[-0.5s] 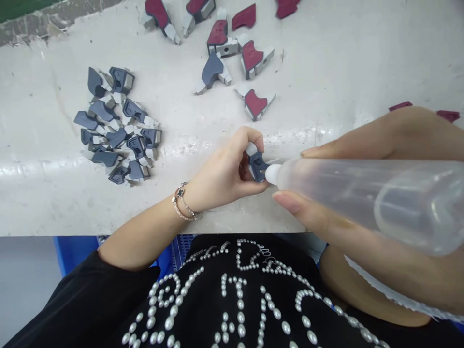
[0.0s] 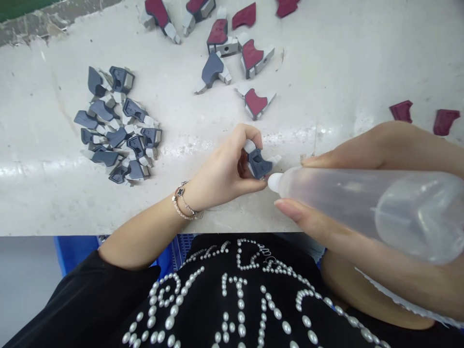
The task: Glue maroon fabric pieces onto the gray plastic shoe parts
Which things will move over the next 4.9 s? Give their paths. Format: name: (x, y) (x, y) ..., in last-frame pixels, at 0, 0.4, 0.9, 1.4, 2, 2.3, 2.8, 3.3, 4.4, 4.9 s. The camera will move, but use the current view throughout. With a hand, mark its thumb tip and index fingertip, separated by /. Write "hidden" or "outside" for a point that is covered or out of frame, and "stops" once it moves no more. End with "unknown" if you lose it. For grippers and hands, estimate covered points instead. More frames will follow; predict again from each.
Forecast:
clear plastic glue bottle: (373, 208) (343, 154) (320, 114) (305, 122) stops
gray plastic shoe part: (258, 162) (255, 166) (248, 167) (248, 143) (270, 162) (267, 157) (268, 162) (269, 164) (266, 165) (278, 177)
maroon fabric piece: hidden hidden hidden (373, 141) (390, 137) (331, 186) (277, 170) (274, 166) (272, 167) (274, 188)
left hand: (271, 187)/(262, 152) (281, 195)/(257, 149) (282, 205)/(250, 156) (270, 161)/(251, 138) (278, 180)/(272, 159) (274, 176)/(267, 151) (272, 181)/(273, 162) (277, 184)/(276, 160) (275, 190)/(279, 163) (285, 205)/(266, 196)

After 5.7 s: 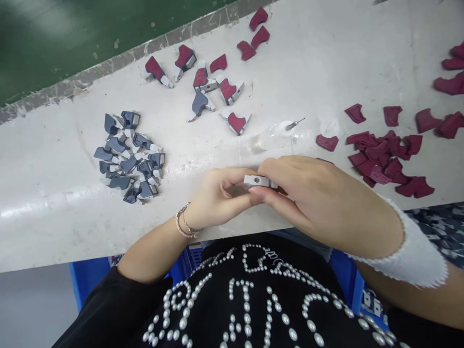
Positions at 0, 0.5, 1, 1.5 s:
clear plastic glue bottle: (271, 136) (271, 136) (285, 134) hidden
gray plastic shoe part: (259, 182) (262, 187) (185, 122) hidden
gray plastic shoe part: (130, 120) (130, 120) (131, 121) (167, 124)
maroon fabric piece: (258, 187) (263, 196) (183, 117) hidden
left hand: (279, 209)/(276, 196) (270, 208)/(263, 200) (150, 111)/(140, 110) (176, 127)/(170, 113)
right hand: (255, 184)/(277, 199) (272, 205)/(277, 199) (270, 145)/(269, 137) (411, 168)/(362, 129)

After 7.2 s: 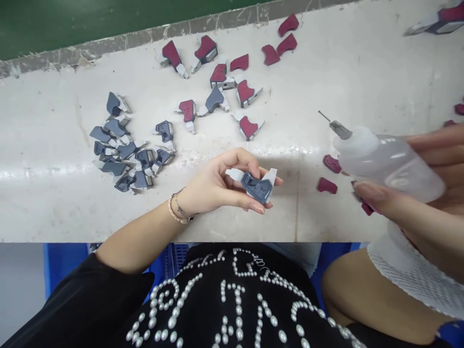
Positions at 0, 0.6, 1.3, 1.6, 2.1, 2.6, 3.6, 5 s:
clear plastic glue bottle: (392, 166) (284, 148) stops
gray plastic shoe part: (256, 186) (255, 183) (259, 175) (257, 176) (258, 180) (259, 187) (264, 189) (264, 192)
maroon fabric piece: (332, 163) (332, 163) (288, 196) (274, 185) (264, 187) (266, 194) (263, 199) (261, 202)
left hand: (263, 212)/(256, 179) (269, 203)/(254, 179) (266, 192)/(263, 175) (267, 193)/(262, 174) (272, 205)/(267, 183) (273, 212)/(269, 191) (269, 210)/(261, 195) (272, 224)/(263, 203)
right hand: (344, 187)/(387, 128) (318, 156)/(333, 137) (286, 199)/(269, 194) (280, 190)/(287, 190) (275, 188)/(284, 197) (274, 189)/(276, 203) (278, 199)/(268, 199) (272, 211)/(266, 202)

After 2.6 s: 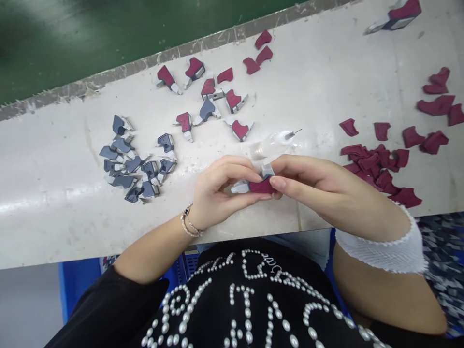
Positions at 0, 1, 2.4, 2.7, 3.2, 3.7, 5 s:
clear plastic glue bottle: (273, 143) (273, 143) (273, 143) (273, 143) (320, 146) (440, 154) (322, 157)
gray plastic shoe part: (257, 183) (262, 184) (262, 188) (199, 122) (204, 139) stops
gray plastic shoe part: (165, 142) (165, 142) (165, 142) (162, 142) (157, 142) (267, 178) (260, 184)
maroon fabric piece: (261, 186) (260, 191) (260, 196) (199, 119) (204, 136) stops
left hand: (270, 201)/(262, 182) (267, 201)/(258, 188) (272, 213)/(262, 196) (203, 126)/(190, 122) (168, 145)/(162, 139) (279, 202)/(279, 161) (266, 201)/(270, 152)
right hand: (266, 179)/(271, 193) (272, 188)/(265, 191) (268, 200)/(264, 194) (277, 162)/(282, 140) unknown

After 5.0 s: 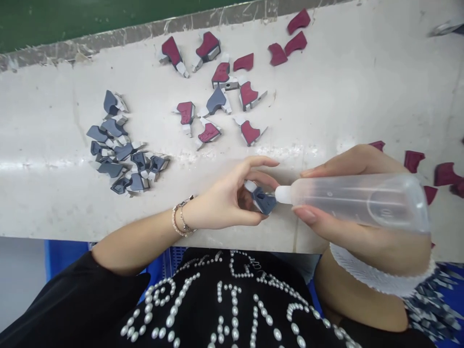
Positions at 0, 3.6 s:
left hand: (266, 219)/(281, 165) (265, 221)/(288, 178)

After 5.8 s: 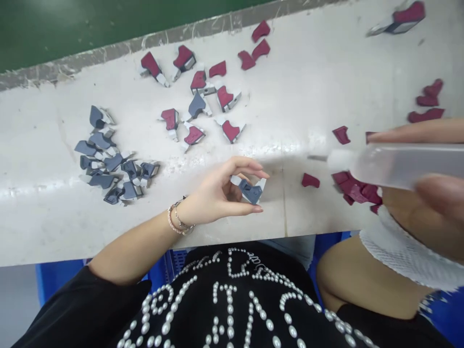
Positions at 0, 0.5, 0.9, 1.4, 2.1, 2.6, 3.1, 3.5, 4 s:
clear plastic glue bottle: (406, 165) (269, 143) (268, 151) stops
gray plastic shoe part: (250, 190) (245, 185) (253, 184) (251, 182) (246, 181) (252, 188) (253, 188) (253, 188) (259, 198)
maroon fabric piece: (310, 181) (311, 181) (312, 181) (282, 196) (248, 185) (256, 193) (254, 192) (253, 192) (256, 205)
left hand: (259, 215)/(263, 172) (261, 209)/(245, 180) (262, 201)/(251, 180) (262, 199)/(245, 183) (258, 192)/(248, 182) (264, 211)/(251, 191) (262, 207)/(251, 193) (262, 205)/(249, 189) (264, 216)/(251, 207)
right hand: (380, 171)/(368, 135) (265, 154)/(266, 129) (306, 177)/(310, 167) (286, 195)/(282, 188) (255, 183)/(265, 190) (262, 184)/(264, 185) (255, 198)/(253, 182) (258, 192)/(254, 182) (268, 207)/(255, 199)

